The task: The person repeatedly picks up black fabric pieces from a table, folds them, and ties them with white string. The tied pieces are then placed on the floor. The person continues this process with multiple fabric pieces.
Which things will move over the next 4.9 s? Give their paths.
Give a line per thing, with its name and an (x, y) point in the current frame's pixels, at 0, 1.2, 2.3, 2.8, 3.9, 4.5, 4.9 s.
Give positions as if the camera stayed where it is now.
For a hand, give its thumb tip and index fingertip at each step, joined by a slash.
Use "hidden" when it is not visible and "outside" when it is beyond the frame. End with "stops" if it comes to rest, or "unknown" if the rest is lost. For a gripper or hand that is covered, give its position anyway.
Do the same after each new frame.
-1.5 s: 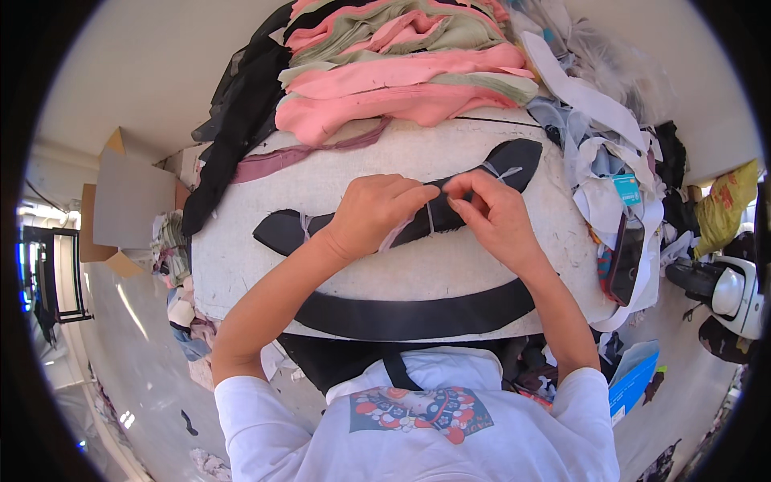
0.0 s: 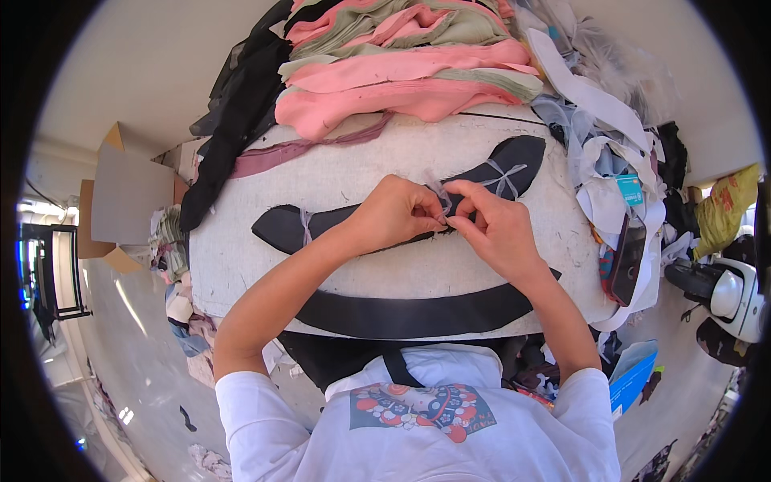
tied bundle of black fabric pieces: (412, 219) (412, 219) (412, 219) (396, 224) (226, 343) outside outside
white tying string: (442, 207) (433, 203) (429, 211) (435, 215) (271, 303) (267, 466) outside
left hand: (436, 228)/(438, 221) (425, 207)/(431, 199) (326, 232)/(332, 198) (314, 252)/(300, 217) (199, 381)/(183, 368) outside outside
right hand: (453, 217)/(453, 189) (447, 204)/(441, 189) (492, 191)/(480, 156) (502, 189)/(487, 157) (368, 201)/(339, 179) (242, 363)/(217, 370) outside

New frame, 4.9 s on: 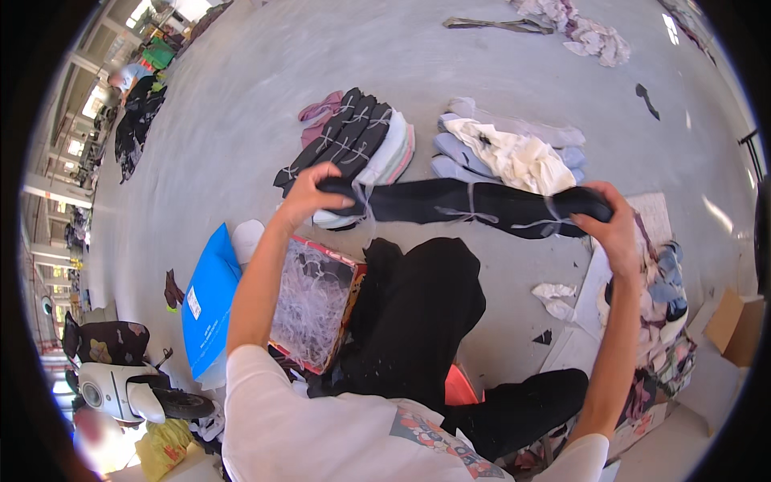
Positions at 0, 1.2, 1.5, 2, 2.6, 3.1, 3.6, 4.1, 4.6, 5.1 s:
tied bundle of black fabric pieces: (458, 201) (373, 169) (376, 163) (366, 168) (366, 168) hidden hidden hidden hidden hidden
white tying string: (471, 213) (370, 177) (370, 177) (370, 177) hidden hidden hidden hidden hidden hidden
left hand: (351, 204)/(344, 185) (338, 174)/(325, 158) (397, 154)/(382, 132) (337, 154)/(326, 147) (529, 191)/(540, 172) outside outside/(613, 471) outside unknown
right hand: (575, 222)/(581, 193) (498, 209)/(501, 201) (523, 269)/(525, 260) (551, 361)/(556, 348) outside outside outside outside outside outside

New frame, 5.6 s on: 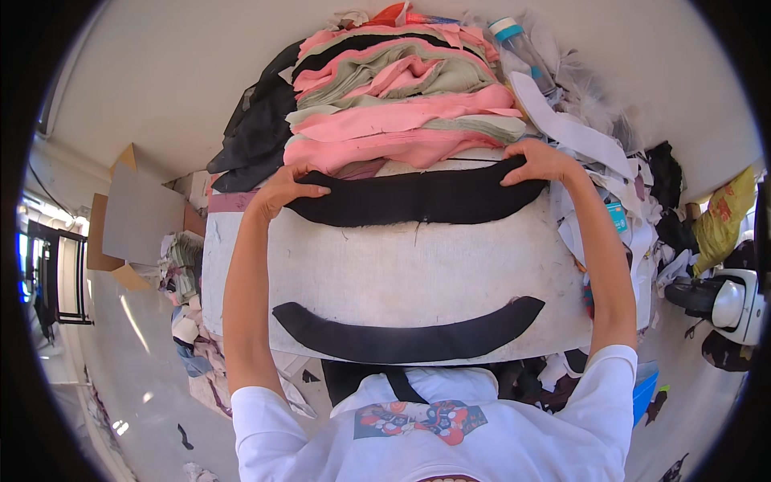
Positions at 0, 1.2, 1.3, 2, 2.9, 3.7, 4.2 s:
curved black fabric piece: hidden (402, 197) (403, 198) (404, 277) (407, 277) (394, 280) (394, 280)
sheer dark gray curved fabric piece: (410, 345) (410, 345) (410, 345) (410, 345) (410, 345) (396, 338) (386, 331)
left hand: (323, 194)/(323, 176) (320, 212)/(339, 217) (321, 207)/(342, 214) (291, 248)/(300, 249) (341, 313)/(331, 274) (309, 318)/(294, 296) (320, 341)/(316, 323)
right hand: (506, 188)/(506, 168) (341, 197)/(340, 190) (340, 203)/(339, 195) (517, 269)/(519, 248) (512, 289)/(506, 258) (339, 326)/(339, 324) (353, 323)/(342, 320)

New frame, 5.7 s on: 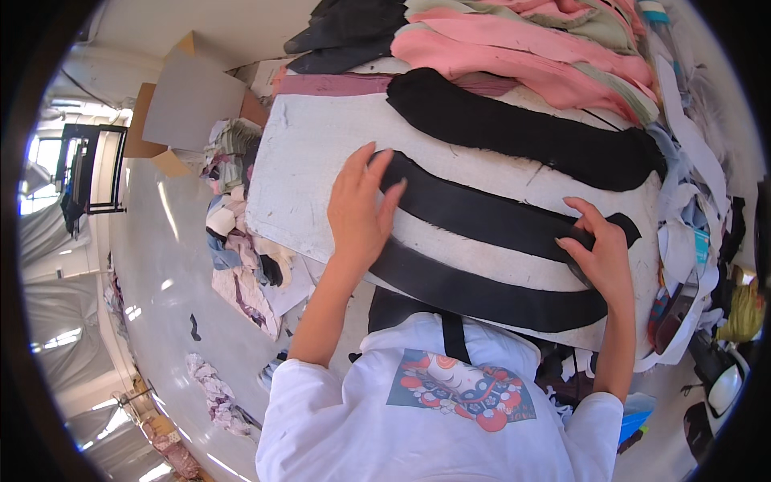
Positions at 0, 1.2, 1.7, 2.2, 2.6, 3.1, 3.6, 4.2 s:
left hand: (400, 185)/(387, 154) (500, 289)/(529, 233) (534, 308)/(569, 250) (530, 306)/(567, 251) (530, 304)/(568, 253) (533, 302)/(567, 255) (511, 289)/(526, 261) (406, 193)/(403, 177)
right hand: (563, 244)/(569, 202) (580, 245)/(585, 198) (609, 248)/(613, 202) (610, 237)/(613, 223) (611, 234)/(618, 223) (608, 227)/(606, 230) (576, 175)/(576, 173) (433, 98)/(441, 92)

